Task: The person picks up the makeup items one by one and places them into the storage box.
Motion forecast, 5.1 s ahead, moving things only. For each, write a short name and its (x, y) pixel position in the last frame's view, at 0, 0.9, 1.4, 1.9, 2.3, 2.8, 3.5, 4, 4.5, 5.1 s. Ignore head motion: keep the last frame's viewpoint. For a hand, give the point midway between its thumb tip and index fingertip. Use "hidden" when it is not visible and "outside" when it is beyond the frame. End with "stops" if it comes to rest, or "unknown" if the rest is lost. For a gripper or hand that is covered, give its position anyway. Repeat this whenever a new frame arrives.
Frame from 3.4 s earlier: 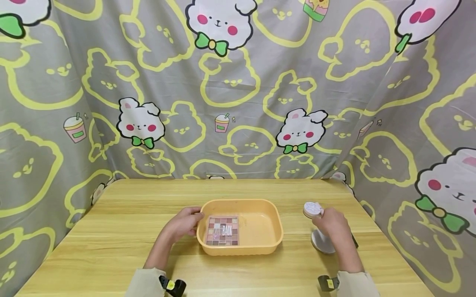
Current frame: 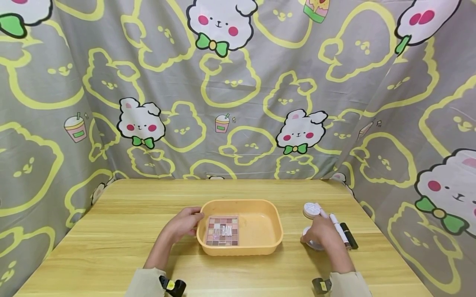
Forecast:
flat round mirrored compact: (313, 238) (313, 238) (313, 234) (310, 220) (305, 214) (295, 211) (284, 211) (271, 211) (259, 215) (251, 219)
right hand: (311, 237) (312, 236) (311, 233) (311, 221) (305, 216) (295, 213) (284, 213) (271, 214) (257, 218) (249, 224)

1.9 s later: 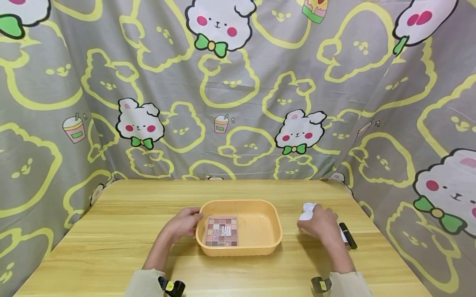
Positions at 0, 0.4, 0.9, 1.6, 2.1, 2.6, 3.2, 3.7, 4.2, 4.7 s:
flat round mirrored compact: (309, 220) (304, 214) (294, 211) (284, 212) (271, 211) (258, 215) (251, 220) (248, 223) (246, 228) (246, 232)
right hand: (310, 221) (304, 216) (294, 213) (283, 213) (270, 214) (256, 219) (249, 224) (246, 227) (246, 233) (245, 239)

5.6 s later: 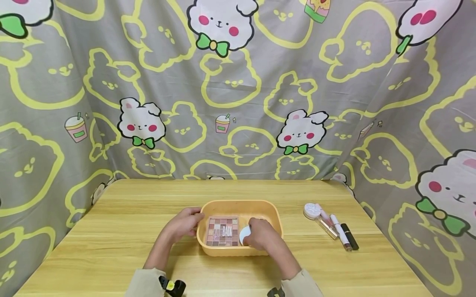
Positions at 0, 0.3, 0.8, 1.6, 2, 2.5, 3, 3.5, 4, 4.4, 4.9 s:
right hand: (247, 239) (248, 239) (249, 239) (250, 238) (249, 237) (247, 236) (248, 236) (250, 220) (262, 204) (272, 197) (289, 192)

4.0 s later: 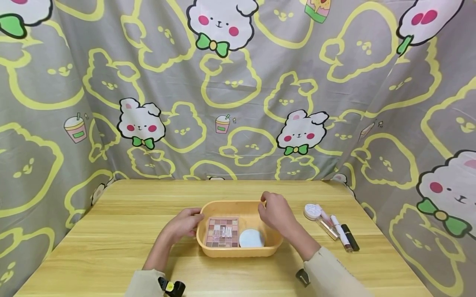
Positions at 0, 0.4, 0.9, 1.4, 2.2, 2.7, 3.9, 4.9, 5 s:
right hand: (262, 205) (272, 197) (289, 193) (305, 198) (312, 208) (312, 208) (310, 211) stops

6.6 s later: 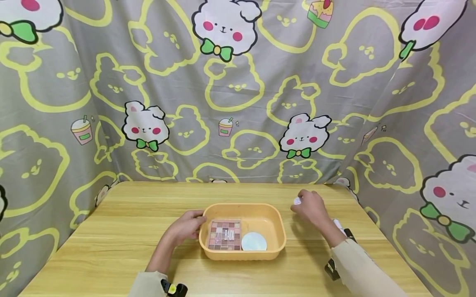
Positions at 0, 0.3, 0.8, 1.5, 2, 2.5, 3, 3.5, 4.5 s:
small round powder jar with white lid: (299, 202) (294, 200) (285, 198) (270, 201) (259, 206) (252, 211) (248, 215) (247, 220) (245, 223)
right hand: (299, 204) (294, 201) (283, 199) (269, 202) (258, 208) (251, 214) (248, 219) (247, 227) (246, 226)

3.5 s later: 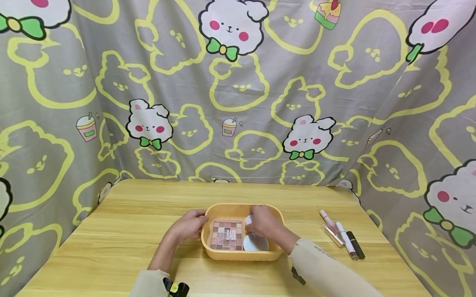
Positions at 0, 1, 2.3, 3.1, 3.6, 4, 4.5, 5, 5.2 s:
right hand: (250, 227) (248, 226) (248, 226) (253, 213) (264, 205) (275, 202) (291, 203) (307, 207) (314, 211)

